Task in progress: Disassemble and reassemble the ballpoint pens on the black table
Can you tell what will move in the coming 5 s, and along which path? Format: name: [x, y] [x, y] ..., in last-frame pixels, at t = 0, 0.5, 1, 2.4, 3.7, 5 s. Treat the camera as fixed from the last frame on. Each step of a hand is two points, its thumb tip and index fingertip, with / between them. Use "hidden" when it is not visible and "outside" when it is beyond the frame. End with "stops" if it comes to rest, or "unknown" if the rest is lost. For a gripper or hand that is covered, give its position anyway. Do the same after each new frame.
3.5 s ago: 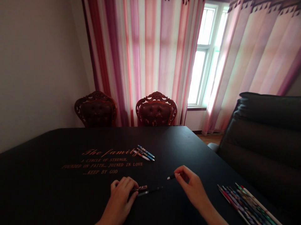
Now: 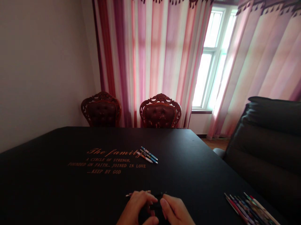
patterned pen barrel with clip: [138, 193] [138, 193] [138, 193] [138, 193] [138, 191] [136, 185]
white pen tip section: hidden hidden hidden [163, 204] [165, 203] [166, 195]
black rubber grip sleeve: [156, 206] hidden hidden [150, 201] stops
left hand: [159, 223]/[157, 208] [159, 219]/[156, 218] [158, 216]/[153, 219] [154, 203]/[151, 215] [133, 192]/[135, 190] [132, 186]/[133, 186]
right hand: [160, 201]/[160, 216] [157, 207]/[161, 221] [158, 207]/[166, 219] [162, 205]/[165, 208] [173, 194]/[174, 193] [172, 202]/[171, 198]

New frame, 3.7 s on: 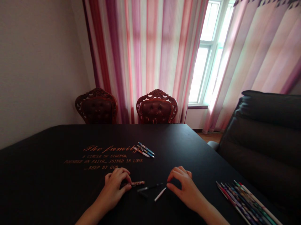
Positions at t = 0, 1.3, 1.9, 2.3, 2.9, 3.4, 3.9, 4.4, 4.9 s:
patterned pen barrel with clip: [134, 184] [132, 179] [137, 175] stops
white pen tip section: [160, 194] [161, 187] [160, 185] [156, 188] [157, 192] [158, 189] [156, 195] [155, 198] [156, 194]
black rubber grip sleeve: [143, 195] [143, 195] [147, 186] [147, 187] [147, 190] [147, 192] [146, 196] [146, 198] [147, 194]
left hand: [130, 185]/[131, 184] [129, 180]/[130, 180] [141, 191]/[146, 191] unknown
right hand: [168, 185]/[169, 184] [167, 192]/[167, 189] [167, 188]/[165, 187] [164, 192]/[161, 191] [162, 193]/[163, 194] [162, 189]/[164, 187] [159, 197]/[163, 196] [156, 201]/[161, 200] [158, 195]/[162, 196]

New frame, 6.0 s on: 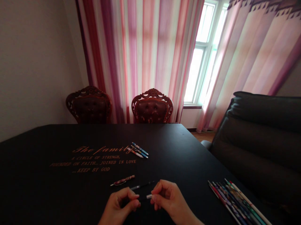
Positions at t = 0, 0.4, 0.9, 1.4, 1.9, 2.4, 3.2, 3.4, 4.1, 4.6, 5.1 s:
patterned pen barrel with clip: [123, 181] [123, 181] [123, 181] [123, 181] [123, 181] [123, 181] [123, 181] [123, 181] [126, 181] [128, 185] [133, 190]
white pen tip section: [150, 196] [150, 198] [149, 201] [154, 187] [158, 177] [160, 178] [155, 185] [150, 190] [160, 177] [159, 179] [156, 182]
black rubber grip sleeve: [142, 198] [142, 199] [144, 201] [144, 203] [160, 177] [162, 177] [157, 185] [151, 190] [161, 177] [160, 179] [158, 181]
black ink refill: [142, 185] [142, 185] [142, 185] [142, 185] [143, 186] [141, 184] [143, 189] [144, 192] [149, 177] [148, 180] [147, 185]
left hand: [140, 202]/[137, 205] [141, 204]/[138, 208] [140, 205]/[137, 205] [141, 206]/[138, 205] [130, 190]/[135, 189] [130, 189]/[131, 192] [133, 193]/[134, 195] [136, 198]/[137, 197] [126, 183]/[129, 181] [130, 187]/[132, 185] [134, 190]/[137, 190]
right hand: [150, 198]/[155, 197] [149, 200]/[153, 198] [148, 201]/[152, 200] [146, 203]/[150, 202] [161, 179]/[160, 176] [162, 178]/[162, 176] [157, 187]/[157, 183] [153, 191]/[153, 188] [162, 177]/[162, 175] [161, 180]/[160, 177] [159, 184]/[162, 179]

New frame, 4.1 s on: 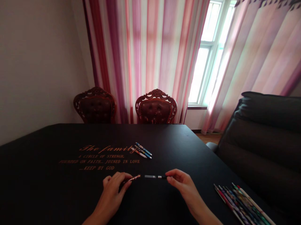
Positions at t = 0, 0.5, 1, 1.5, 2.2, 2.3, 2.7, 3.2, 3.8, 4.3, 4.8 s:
patterned pen barrel with clip: [132, 179] [135, 183] [140, 187] [137, 190] [137, 190] [137, 190] [137, 191] [138, 193] [137, 185] [144, 183] [145, 187]
white pen tip section: [164, 178] [163, 179] [161, 182] [156, 189] [156, 188] [155, 188] [156, 189] [156, 191] [156, 186] [160, 183] [158, 188]
black rubber grip sleeve: [166, 178] [165, 179] [162, 182] [157, 189] [157, 188] [156, 188] [157, 189] [157, 192] [157, 186] [161, 183] [159, 188]
black ink refill: [154, 177] [152, 180] [152, 185] hidden hidden hidden hidden hidden hidden hidden hidden
left hand: [131, 182]/[133, 181] [134, 186]/[137, 184] [139, 189]/[141, 189] [140, 194]/[140, 193] [140, 192]/[139, 191] [140, 192]/[140, 191] [140, 193]/[140, 191] [140, 195]/[140, 194] [136, 191]/[137, 179] [130, 176]/[138, 180] [128, 171]/[138, 180]
right hand: [167, 178]/[166, 176] [165, 180]/[165, 178] [164, 184]/[166, 180] [158, 188]/[160, 192] [160, 185]/[161, 195] [159, 186]/[162, 195] [159, 188]/[164, 198] [160, 184]/[164, 200] [160, 183]/[160, 195] [163, 184]/[162, 185] [159, 191]/[157, 189]

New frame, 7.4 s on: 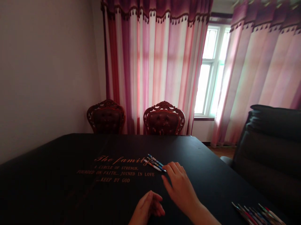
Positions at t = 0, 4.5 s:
red patterned pen with white grip: [153, 165] [164, 204]
left hand: [151, 191]/[161, 201] [164, 213]/[169, 200]
right hand: [166, 176]/[162, 171] [181, 216]/[174, 203]

